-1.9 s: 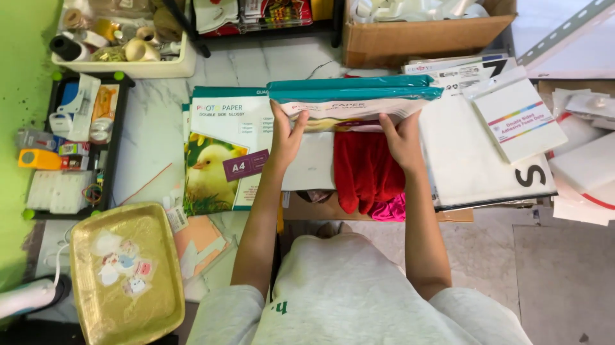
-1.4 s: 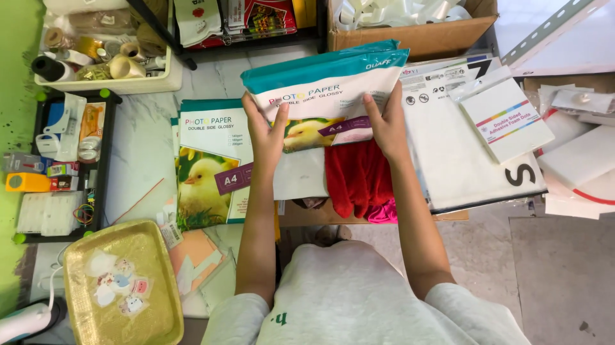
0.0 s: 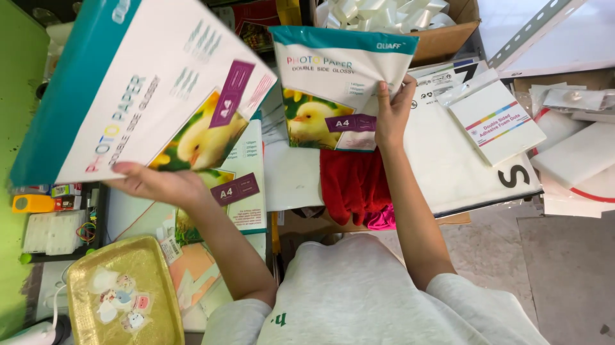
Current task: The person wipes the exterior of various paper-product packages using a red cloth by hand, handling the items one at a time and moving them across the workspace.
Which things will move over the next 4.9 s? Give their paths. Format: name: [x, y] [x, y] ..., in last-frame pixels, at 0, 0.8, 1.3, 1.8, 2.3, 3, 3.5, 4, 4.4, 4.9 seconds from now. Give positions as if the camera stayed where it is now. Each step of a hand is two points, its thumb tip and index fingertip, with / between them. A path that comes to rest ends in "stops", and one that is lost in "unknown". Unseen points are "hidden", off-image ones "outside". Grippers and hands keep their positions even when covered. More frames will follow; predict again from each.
teal and white photo paper pack: [341, 91] [305, 110] [301, 108] [300, 108] [294, 98] [231, 164] [232, 166] [224, 168] [199, 159] [177, 153]
teal and white photo paper pack: [149, 91] [292, 63] [292, 68] [292, 69] hidden hidden hidden hidden hidden hidden
stack of teal and white photo paper packs: [229, 187] [229, 187] [229, 187] [229, 187] [229, 187] [229, 187] [156, 156] [225, 172] [206, 162] [220, 152]
left hand: [117, 169]/[91, 153] [254, 116]/[247, 104] [251, 116]/[242, 102] [266, 126]/[250, 113] [260, 125]/[244, 114] [197, 165]/[189, 174] [195, 163]/[178, 173] [191, 164]/[189, 177] [165, 157]/[165, 163] [152, 147]/[124, 139]
right hand: [383, 81]/[393, 75] [362, 94]/[356, 76] [340, 114]/[350, 87] [342, 117]/[352, 98] [337, 122]/[347, 102] [255, 173]/[278, 169] [250, 160]/[256, 154] [242, 161]/[252, 149] [215, 153]/[225, 141] [222, 147]/[239, 128]

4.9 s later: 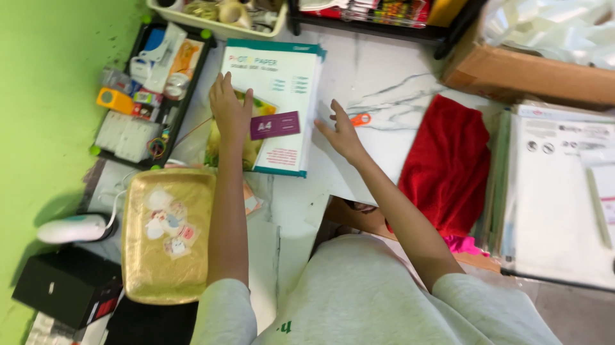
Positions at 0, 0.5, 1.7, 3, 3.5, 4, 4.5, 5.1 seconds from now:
teal and white photo paper pack: [269, 105] [287, 126] stops
stack of teal and white photo paper packs: [312, 120] [339, 133] stops
red cloth: [445, 165] [445, 165] [459, 174] outside outside outside outside [461, 314]
white adhesive foam dots packet: [603, 201] [603, 201] [603, 201] [603, 201] [608, 249] outside [570, 247] [446, 232]
left hand: [250, 91]/[227, 74] [409, 150]/[409, 141] [445, 168]/[446, 166] outside/[592, 202] outside outside [587, 294]/outside [415, 325]/[404, 260]
right hand: [319, 117]/[341, 101] [432, 181]/[444, 170] [447, 203]/[444, 186] outside outside outside outside [446, 335]/[452, 310]

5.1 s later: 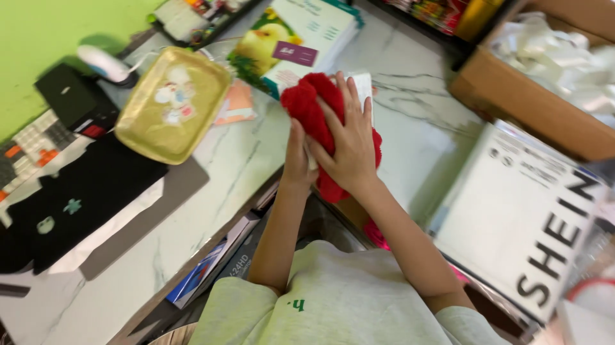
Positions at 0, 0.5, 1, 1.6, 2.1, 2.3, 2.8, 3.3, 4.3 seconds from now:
red cloth: [329, 129] [294, 107] [326, 131] [498, 171] [517, 219] [530, 179] [512, 197] [491, 214] [530, 277]
white adhesive foam dots packet: [354, 96] [260, 132] [244, 126] [251, 110] stops
white SHEIN zip bag: [519, 222] [519, 222] [519, 222] [519, 222] [519, 222] [519, 222] [519, 222] [519, 222] [504, 190]
left hand: [292, 120]/[313, 94] [248, 128]/[231, 95] [258, 135]/[276, 111] [398, 127]/[405, 119] [477, 144]/[470, 126] [483, 148]/[479, 130] [482, 140]/[479, 122] [478, 144]/[492, 131] [472, 238]/[507, 234]
right hand: [310, 139]/[319, 101] [275, 102]/[274, 79] [301, 123]/[301, 117] [478, 148]/[510, 139] [487, 198]/[485, 175] [515, 147]/[523, 130] [480, 172]/[492, 147] [465, 185]/[483, 167] [557, 263]/[569, 262]

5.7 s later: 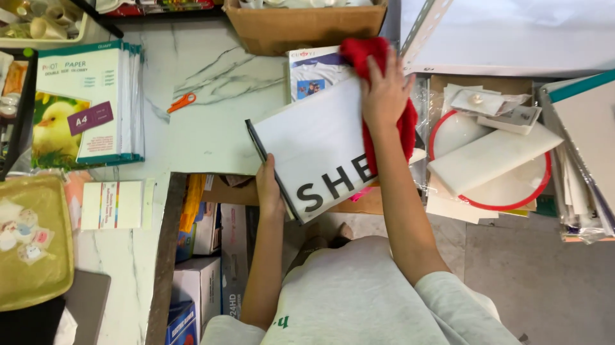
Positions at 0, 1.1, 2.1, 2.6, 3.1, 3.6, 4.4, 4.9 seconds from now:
red cloth: [384, 96] [397, 126] [225, 136] [180, 105] [175, 112] [175, 112] [252, 113] [202, 107]
white SHEIN zip bag: [322, 149] [321, 145] [203, 100] [191, 104] [189, 105] [189, 105] [227, 113] [195, 103]
small orange cutter: [182, 103] [182, 103] [182, 103] [190, 110] [65, 111] [27, 134] stops
left hand: [269, 155]/[280, 152] [260, 171]/[273, 162] [205, 155]/[215, 161] [167, 121]/[167, 112] [34, 117]/[41, 115] [42, 118]/[41, 112] [218, 131]/[212, 115] [197, 130]/[184, 112]
right hand: [358, 87]/[363, 61] [406, 115]/[416, 92] [216, 124]/[215, 105] [184, 106]/[176, 85] [73, 139]/[55, 124] [128, 119]/[114, 102] [252, 113]/[265, 102] [203, 101]/[214, 83]

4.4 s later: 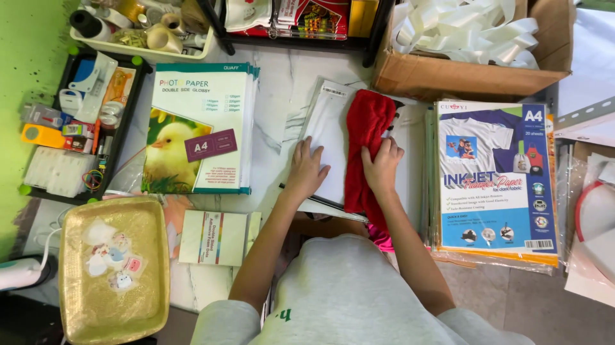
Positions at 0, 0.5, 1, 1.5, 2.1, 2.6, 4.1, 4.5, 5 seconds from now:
red cloth: [369, 153] [334, 152] [546, 183] [503, 151] [519, 199] [520, 170] [564, 163] [579, 217] [536, 221]
white SHEIN zip bag: [338, 149] [309, 136] [321, 135] stops
left hand: [327, 168]/[321, 149] [302, 164]/[290, 143] [440, 180]/[439, 159] [450, 173]/[443, 152] [458, 174]/[436, 155] [456, 171]/[441, 149] [502, 192]/[486, 161] [490, 183]/[461, 159] [478, 190]/[453, 163]
right hand: [364, 151]/[383, 140] [328, 139]/[343, 121] [534, 190]/[608, 154] [466, 131]/[469, 105] [484, 185]/[485, 162] [487, 147]/[499, 125] [542, 138]/[558, 114] [549, 213]/[557, 190] [510, 228]/[517, 201]

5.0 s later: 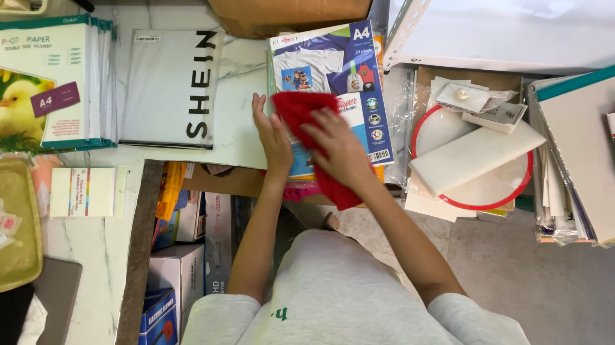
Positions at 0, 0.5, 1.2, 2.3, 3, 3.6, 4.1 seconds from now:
red cloth: [315, 139] [384, 156] [409, 161] [364, 137] [348, 98] [336, 137] [349, 138]
inkjet transfer paper pack: [332, 96] [325, 103] [334, 93] [315, 86] [323, 124] [332, 119] [251, 119]
left hand: [268, 117]/[260, 98] [265, 113]/[269, 100] [281, 105]/[286, 90] [275, 92]/[296, 92] [231, 133]/[258, 104] [261, 124]/[266, 108] [191, 123]/[191, 98]
right hand: [315, 155]/[307, 125] [378, 134]/[398, 108] [405, 155]/[419, 116] [367, 158]/[351, 144] [339, 91]/[337, 66] [333, 153]/[330, 125] [351, 124]/[347, 92]

